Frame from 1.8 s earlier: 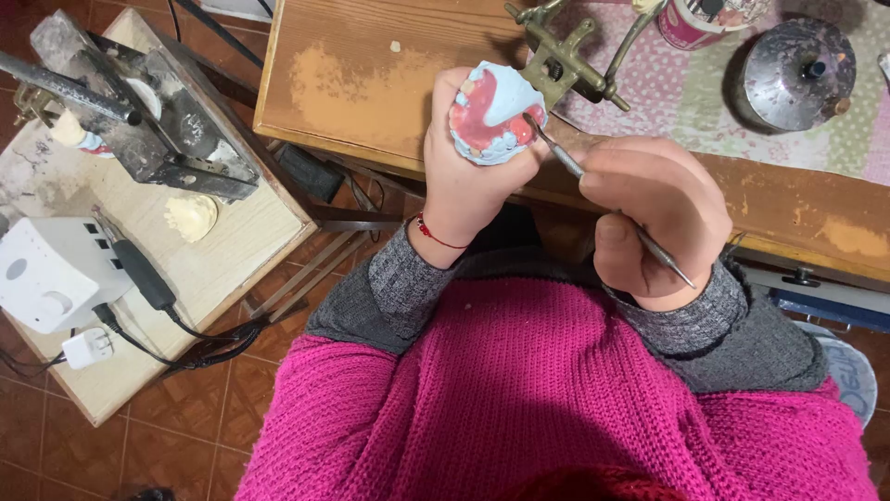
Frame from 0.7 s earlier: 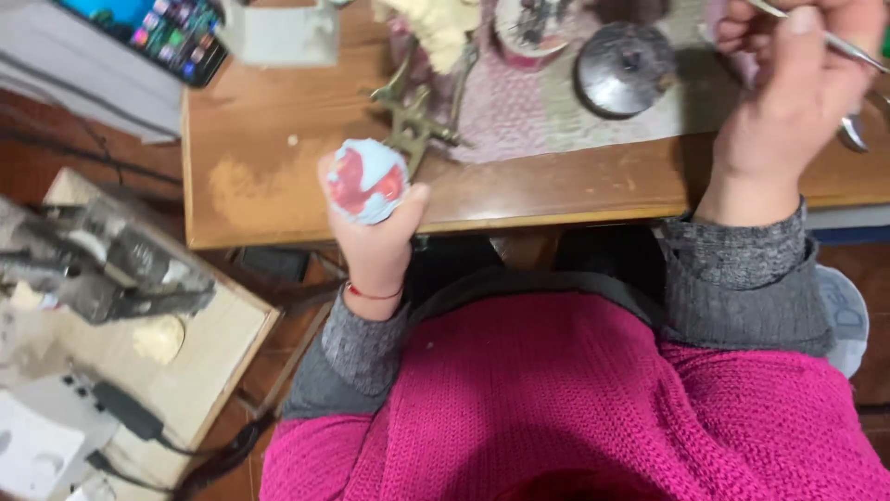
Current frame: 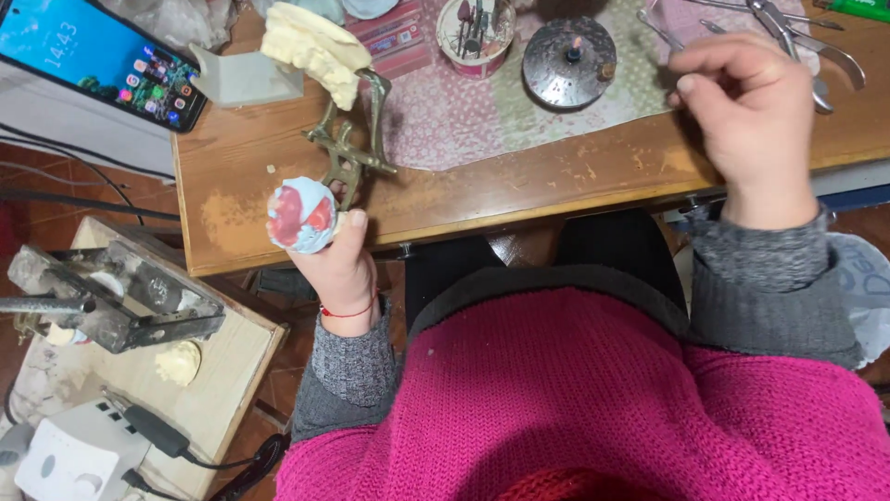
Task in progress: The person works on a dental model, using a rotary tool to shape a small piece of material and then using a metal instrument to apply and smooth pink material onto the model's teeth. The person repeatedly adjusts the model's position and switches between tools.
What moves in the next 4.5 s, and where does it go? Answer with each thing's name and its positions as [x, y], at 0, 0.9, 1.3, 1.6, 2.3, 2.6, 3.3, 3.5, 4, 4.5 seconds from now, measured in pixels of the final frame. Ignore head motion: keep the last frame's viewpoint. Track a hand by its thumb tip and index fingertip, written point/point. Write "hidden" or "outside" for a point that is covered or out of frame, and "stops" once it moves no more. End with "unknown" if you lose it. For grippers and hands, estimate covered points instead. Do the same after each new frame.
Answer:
brass articulator with dental models: [341, 156] [224, 232] [116, 338] [120, 358] [257, 301] [236, 315] [178, 283] [171, 278] [226, 269] [371, 231]
metal wax spatula: [710, 58] [667, 98] stops
left hand: [358, 216]/[299, 184] [267, 276]/[201, 255] [162, 392]/[97, 373] [172, 397]/[100, 391] [287, 265]/[245, 235] [264, 257]/[204, 232] [215, 223]/[155, 205] [210, 215]/[143, 203] [270, 202]/[209, 156] [430, 207]/[451, 165]
right hand: [676, 98]/[681, 67] [492, 209]/[492, 160] [360, 266]/[352, 155] [323, 317]/[269, 297] [366, 276]/[350, 220] [374, 284]/[312, 250] [294, 170]/[287, 152] [294, 169]/[287, 159] [337, 130]/[341, 116] [501, 133]/[509, 128]

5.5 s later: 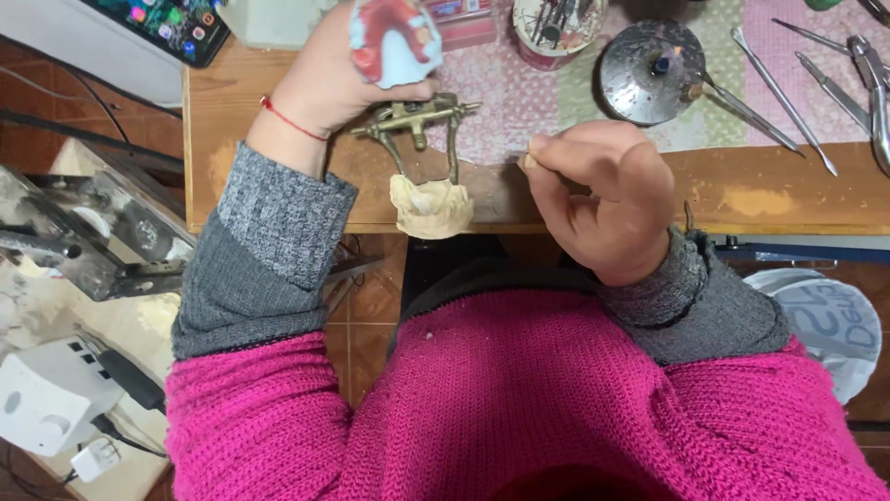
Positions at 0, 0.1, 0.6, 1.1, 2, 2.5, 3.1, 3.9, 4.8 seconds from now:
brass articulator with dental models: [413, 117] [411, 115] [400, 87] stops
small artificial tooth: [528, 160] [530, 158] [551, 158] [524, 238] [531, 257] [535, 259] hidden hidden hidden
left hand: [435, 98]/[427, 44] [428, 96]/[415, 41] [367, 123]/[326, 53] [518, 257]/[518, 236] [520, 262]/[529, 251] [532, 270]/[533, 260] [439, 270]/[424, 258] [499, 366]/[500, 354] [239, 404]/[232, 401]
right hand: [534, 154]/[653, 137] [534, 151]/[650, 115] [555, 165]/[600, 139] [538, 240]/[575, 217] [549, 247]/[534, 249] [551, 254]/[537, 256] outside [541, 356]/[513, 349] [253, 358]/[233, 349]

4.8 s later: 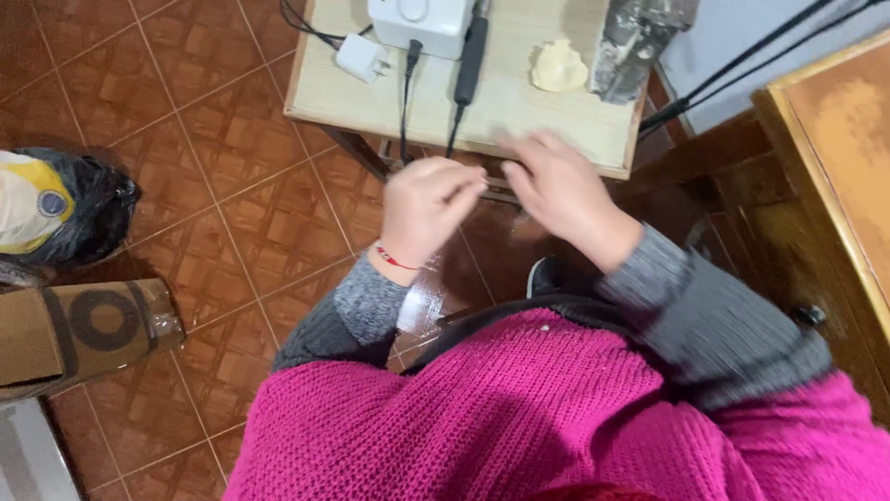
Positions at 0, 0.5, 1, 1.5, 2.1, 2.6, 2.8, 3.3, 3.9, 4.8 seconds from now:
black rotary handpiece with pink bit: [470, 58] [474, 38] [638, 125] [686, 175] [707, 215] [690, 221] [690, 215] [682, 221] [679, 222] [671, 219]
left hand: [482, 186]/[480, 178] [449, 75]/[448, 67] [459, 76]/[454, 71] [528, 95]/[528, 93] [628, 211]/[650, 199] [628, 225]/[638, 212] [618, 213]/[635, 197] [615, 221]/[629, 200] [630, 223]/[653, 204] [630, 214]/[640, 201]
right hand: [507, 169]/[501, 144] [473, 95]/[490, 60] [664, 107]/[622, 139] [648, 176]/[643, 185] [644, 208]/[637, 210] [634, 221]/[636, 234] [669, 214]/[648, 204] [633, 232]/[642, 230] [613, 232]/[643, 228] [610, 230]/[638, 224]

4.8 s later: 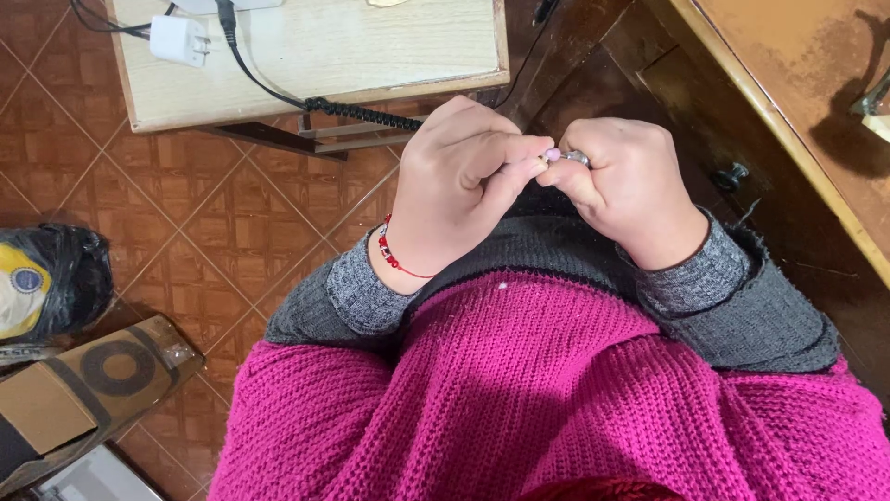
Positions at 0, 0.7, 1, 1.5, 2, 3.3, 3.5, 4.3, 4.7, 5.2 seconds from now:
black rotary handpiece with pink bit: [578, 160] [576, 163] [581, 162] [581, 160] [578, 163] [579, 159] [583, 156] [588, 157] [638, 140] [636, 146]
right hand: [531, 177]/[569, 162] [530, 177]/[579, 169] [533, 174]/[567, 163] [536, 172]/[566, 160] [532, 175]/[573, 166] [528, 166]/[570, 158] [532, 165]/[570, 160] [533, 166]/[556, 167] [546, 140]/[539, 151] [546, 152]/[545, 163]

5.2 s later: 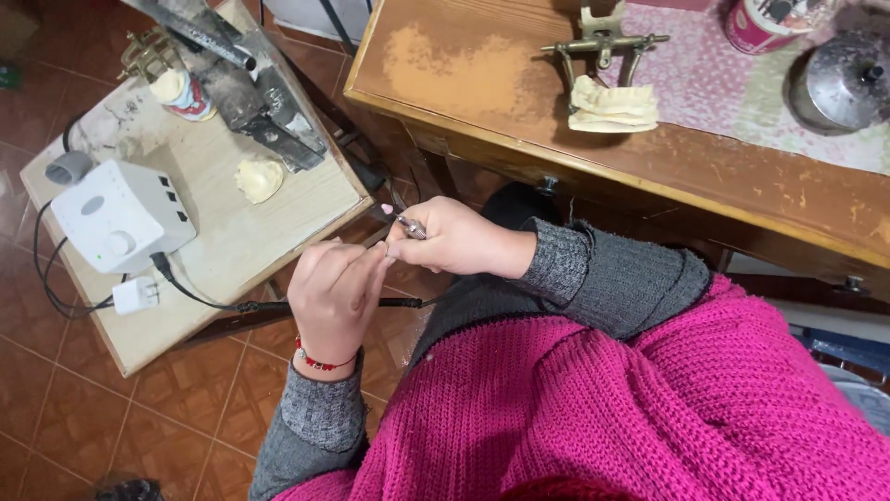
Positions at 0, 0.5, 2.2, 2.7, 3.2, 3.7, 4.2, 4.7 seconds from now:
brass articulator with dental models: [605, 46] [605, 46] [605, 46] [605, 46] [605, 46] [605, 46] [605, 46] [569, 90]
black rotary handpiece with pink bit: [414, 230] [400, 227] [386, 251] [228, 288] [184, 239] [200, 232] stops
left hand: [387, 257]/[380, 247] [373, 259]/[365, 256] [287, 260]/[280, 264] [296, 318]/[290, 320] [221, 248]/[217, 245] [479, 284]/[475, 277] [649, 249]/[652, 236] [573, 82]/[552, 27]
right hand: [395, 252]/[400, 258] [391, 243]/[393, 225] [379, 234]/[387, 231] [334, 352]/[296, 281] [454, 351]/[450, 326] [517, 304]/[501, 269] [695, 262]/[714, 253] [819, 221]/[835, 224]

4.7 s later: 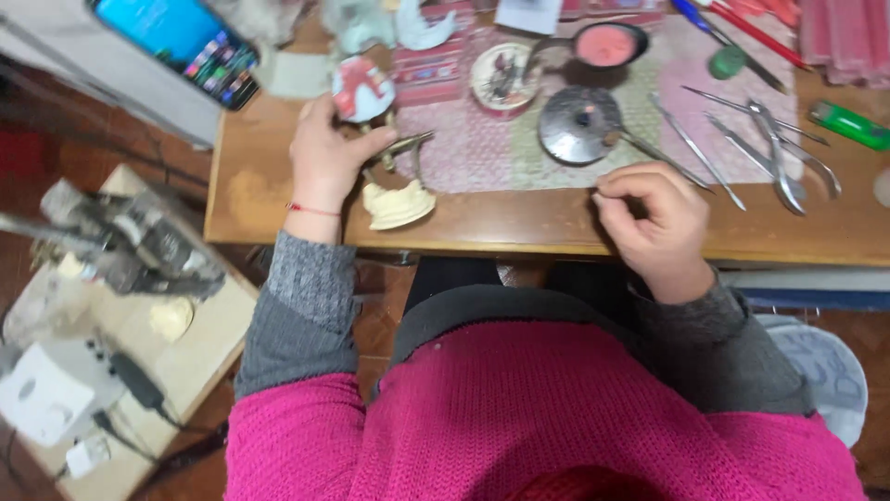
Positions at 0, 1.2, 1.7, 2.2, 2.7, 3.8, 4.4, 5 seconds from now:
brass articulator with dental models: [385, 146] [476, 224] [479, 234] stops
small artificial tooth: hidden hidden [574, 187] [538, 187] stops
left hand: [391, 137]/[354, 103] [510, 231]/[559, 193] [510, 237]/[554, 196] [516, 236]/[547, 195] [521, 235]/[554, 193] [520, 235]/[556, 193] stops
right hand: [605, 188]/[614, 187] [635, 188]/[639, 177] [582, 196]/[590, 178] [547, 206]/[550, 190] stops

